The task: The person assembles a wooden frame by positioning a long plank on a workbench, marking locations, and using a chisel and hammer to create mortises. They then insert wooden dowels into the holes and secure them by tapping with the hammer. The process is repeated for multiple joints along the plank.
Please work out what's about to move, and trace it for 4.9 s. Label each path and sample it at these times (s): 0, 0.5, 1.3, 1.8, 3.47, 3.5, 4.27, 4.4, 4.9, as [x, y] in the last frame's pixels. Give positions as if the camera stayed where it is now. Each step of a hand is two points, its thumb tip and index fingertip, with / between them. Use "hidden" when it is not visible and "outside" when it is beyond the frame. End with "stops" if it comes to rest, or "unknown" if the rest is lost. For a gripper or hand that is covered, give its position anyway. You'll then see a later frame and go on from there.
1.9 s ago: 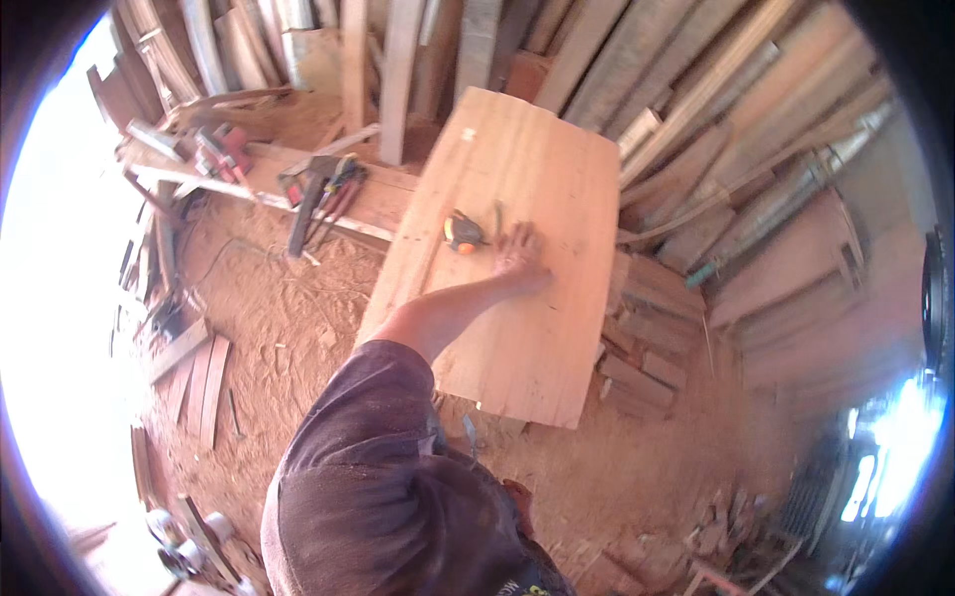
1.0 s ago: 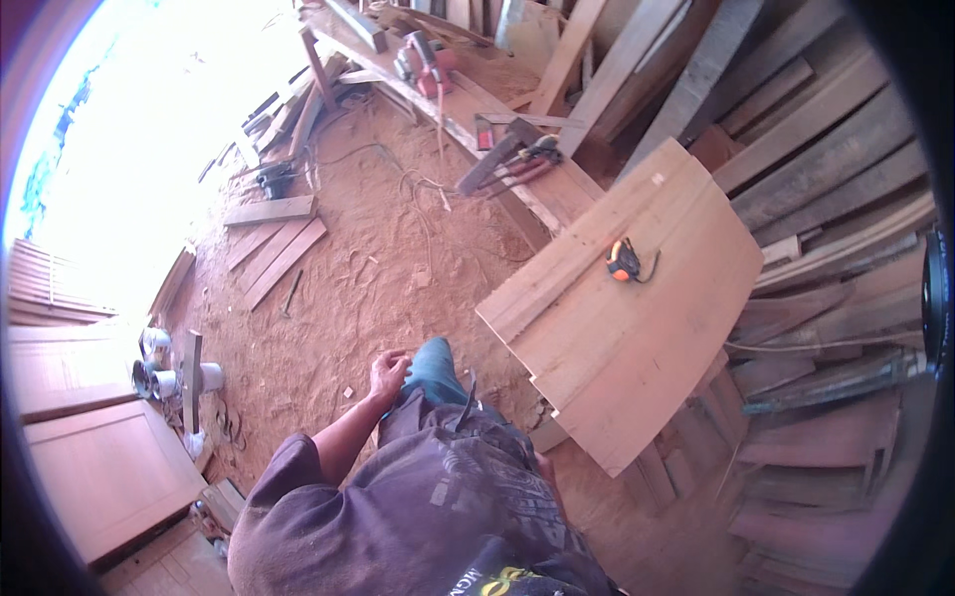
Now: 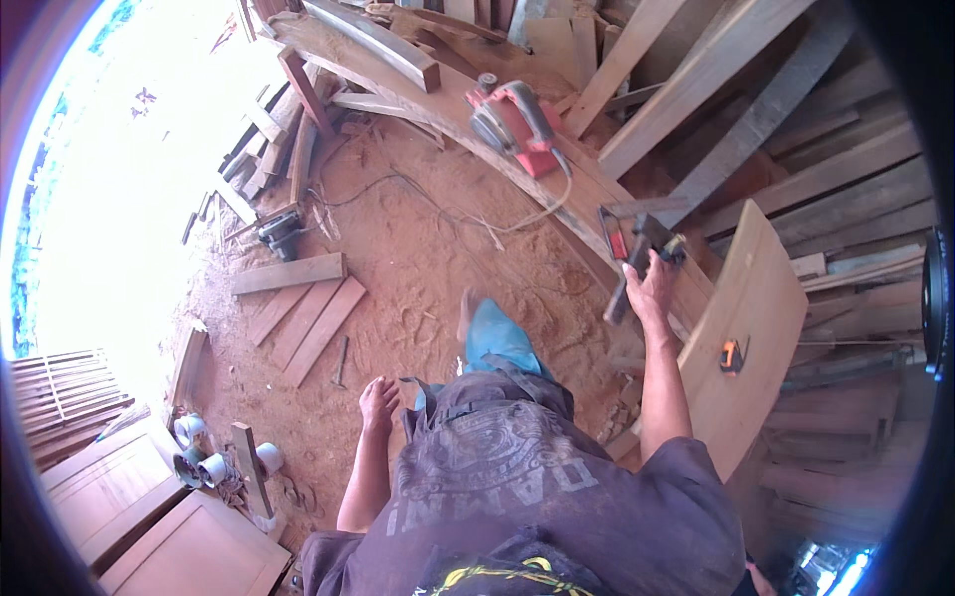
hatchet with dark handle: [639, 259] [648, 283] [622, 202] [448, 80] [360, 41] [357, 44] [371, 39] [354, 35] [346, 23]
long weathered wooden plank: [376, 42] [376, 42] [369, 30] [375, 34] [358, 47] [358, 49] [366, 67] stops
left hand: [379, 378]/[383, 376] [360, 247]/[361, 250] [382, 77]/[399, 55] [393, 71]/[402, 46] [308, 27]/[314, 33] stops
right hand: [629, 265]/[653, 248] [637, 285]/[664, 273] [637, 201]/[639, 219] [457, 86]/[505, 89] [379, 47]/[412, 28] [374, 52]/[409, 33] [379, 49]/[415, 44] [354, 47]/[391, 42] [349, 39]/[382, 26]

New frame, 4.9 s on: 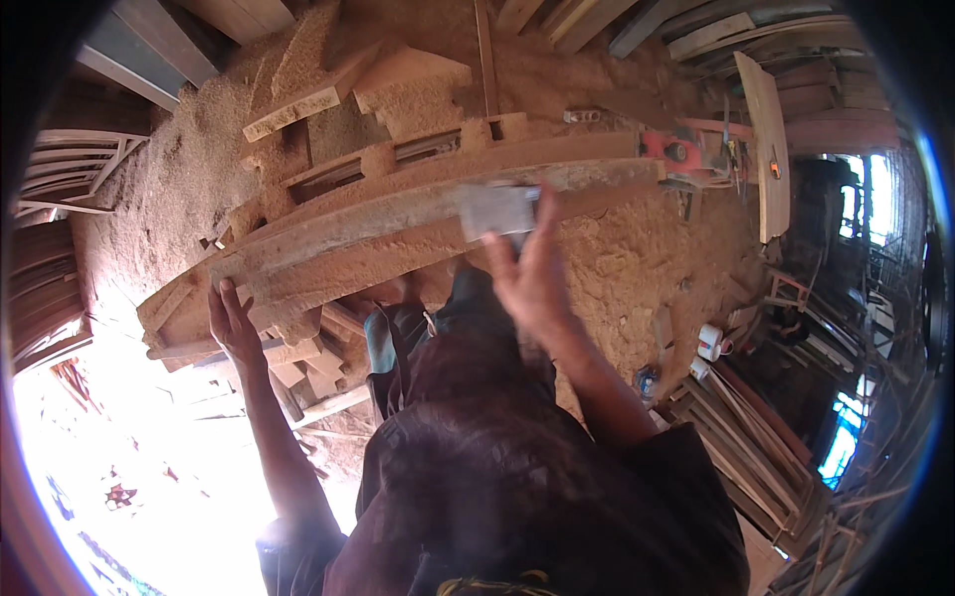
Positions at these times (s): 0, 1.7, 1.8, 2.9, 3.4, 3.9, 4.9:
hatchet with dark handle: [506, 228] [303, 287] [283, 282] [588, 221] [578, 215] [570, 207] [502, 226]
long weathered wooden plank: [410, 210] [398, 246] [396, 246] [444, 214] [500, 192] [472, 215] [434, 219]
left hand: [223, 286]/[222, 274] [267, 311]/[198, 285] [265, 311]/[196, 287] [261, 297]/[230, 280] [502, 263]/[463, 201] [460, 294]/[403, 254] [413, 295]/[364, 246]
right hand: [494, 231]/[549, 176] [300, 286]/[291, 209] [289, 301]/[277, 228] [577, 222]/[618, 184] [573, 225]/[597, 181] [567, 221]/[590, 168] [501, 246]/[530, 178]

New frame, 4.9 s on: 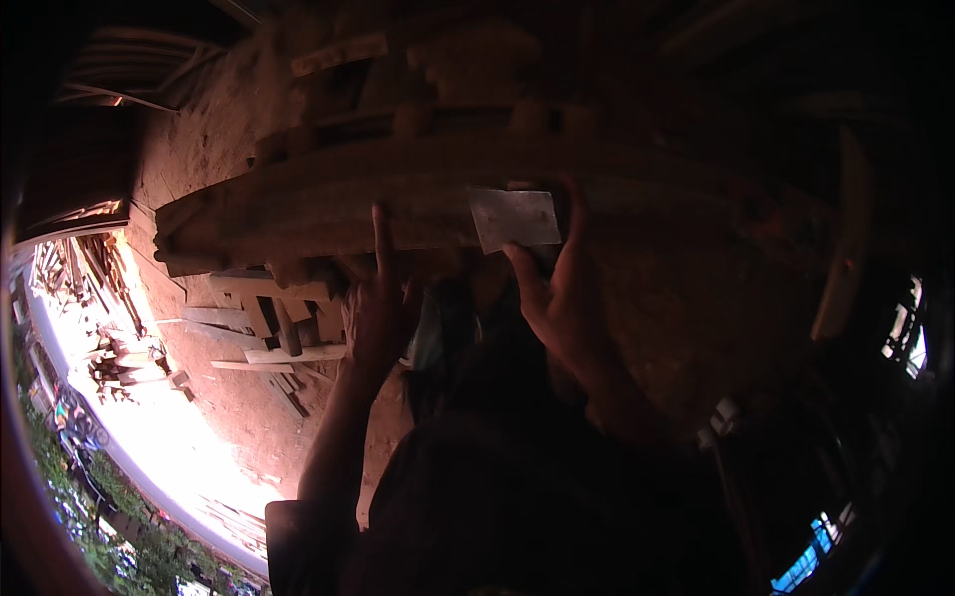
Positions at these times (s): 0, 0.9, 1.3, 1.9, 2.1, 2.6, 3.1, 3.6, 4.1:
hatchet with dark handle: [522, 232] [481, 232] [646, 253] [575, 250] [552, 248] [631, 347] [620, 387] [628, 399] [685, 372]
long weathered wooden plank: [440, 203] [451, 194] [471, 198] [483, 195] [492, 199] [598, 207] [831, 270] stops
yellow and black screwdriver: hidden hidden hidden hidden hidden [813, 244] [813, 244] [813, 244] [846, 299]
left hand: [415, 277]/[372, 211] [422, 282]/[371, 215] [420, 282]/[373, 215] [412, 285]/[369, 214] [397, 288]/[358, 220] [481, 285]/[485, 216] [811, 247]/[796, 230] [802, 219]/[792, 221] [841, 323]/[842, 293]
right hand: [516, 255]/[572, 186] [483, 254]/[544, 185] [627, 245]/[701, 213] [558, 266]/[634, 209] [540, 265]/[607, 209] [622, 341]/[647, 340] [617, 377]/[616, 386] [627, 390]/[623, 394] [688, 367]/[695, 355]

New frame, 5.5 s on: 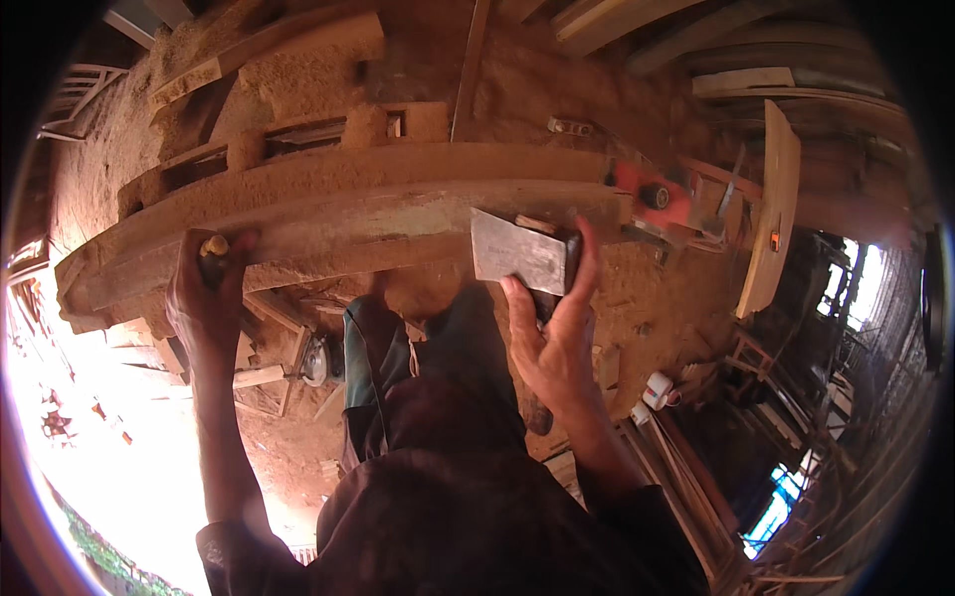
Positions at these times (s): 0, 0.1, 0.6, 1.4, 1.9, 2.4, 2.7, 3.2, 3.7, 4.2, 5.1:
hatchet with dark handle: [531, 271] [543, 270] [549, 273] [635, 263] [605, 265] [618, 301] [589, 279] [519, 273] [491, 271] [559, 264] [640, 300]
long weathered wooden plank: [358, 221] [358, 219] [353, 219] [369, 206] [402, 214] [224, 258] [239, 242] [241, 250] stops
yellow and black screwdriver: [215, 252] [215, 250] [219, 246] [173, 257] [243, 264] [225, 257] [167, 281] [266, 392] [272, 397] [401, 372] [517, 256]
left hand: [247, 238]/[219, 247] [248, 239]/[220, 248] [248, 233]/[219, 241] [204, 235]/[188, 248] [299, 247]/[268, 184] [236, 259]/[210, 219] [182, 281]/[159, 237] [269, 380]/[250, 365] [293, 377]/[275, 365] [433, 348]/[411, 335] [576, 291]/[597, 258]
right hand: [531, 283]/[600, 225] [530, 282]/[596, 225] [530, 275]/[596, 223] [620, 267]/[675, 237] [601, 269]/[650, 234] [620, 298]/[653, 262] [584, 291]/[634, 242] [491, 278]/[565, 219] [475, 284]/[547, 211] [558, 270]/[557, 266] [618, 311]/[618, 297]

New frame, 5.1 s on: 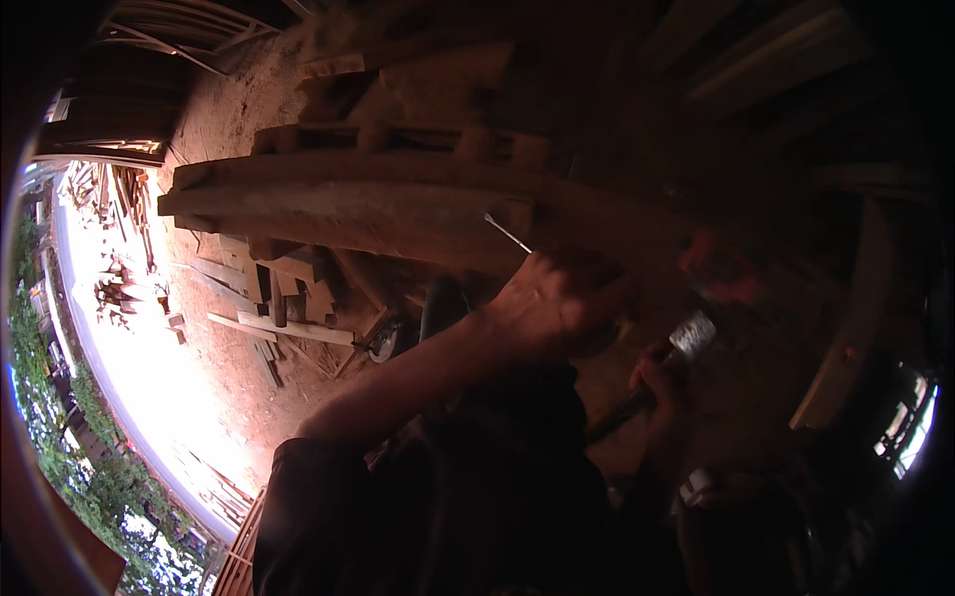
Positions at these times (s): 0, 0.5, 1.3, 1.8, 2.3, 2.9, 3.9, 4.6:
hatchet with dark handle: [675, 355] [707, 352] [632, 312] [545, 275] [511, 265] [517, 272] [483, 257] [608, 296]
long weathered wooden plank: [346, 206] [346, 206] [346, 198] [335, 195] [337, 194] [346, 195] [349, 197] [372, 213]
yellow and black screwdriver: [560, 271] [571, 260] [350, 298] [324, 292] [322, 292] [329, 290] [364, 272] hidden
left hand: [604, 317]/[627, 289] [635, 301]/[639, 266] [420, 270]/[383, 196] [385, 272]/[355, 194] [391, 270]/[355, 196] [393, 275]/[357, 199] [396, 272]/[358, 203] [475, 289]/[432, 210]
right hand: [650, 358]/[655, 346] [658, 353]/[677, 342] [612, 325]/[602, 310] [524, 278]/[520, 292] [495, 273]/[496, 291] [498, 281]/[499, 300] [479, 278]/[482, 284] [616, 300]/[602, 307]

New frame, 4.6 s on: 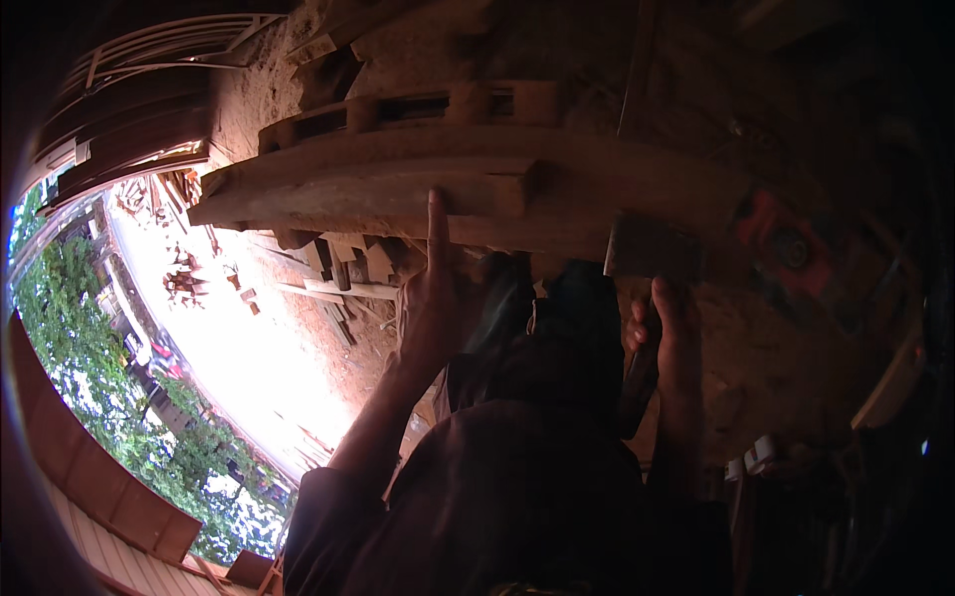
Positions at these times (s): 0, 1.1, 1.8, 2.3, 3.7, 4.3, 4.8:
hatchet with dark handle: [654, 273] [761, 370] hidden hidden [703, 247] [710, 239] [757, 183]
long weathered wooden plank: [373, 197] [333, 182] [333, 182] [333, 182] [336, 182] [330, 175] [330, 175]
yellow and black screwdriver: hidden [572, 238] [551, 227] [557, 214] [283, 221] [318, 212] [328, 198]
left hand: [492, 269]/[425, 190] [634, 299]/[647, 249] [630, 231]/[599, 212] [626, 226]/[609, 197] [297, 185]/[310, 192] [300, 146]/[316, 190] [336, 141]/[347, 185]
right hand: [662, 279]/[647, 285] [716, 394]/[726, 367] unknown

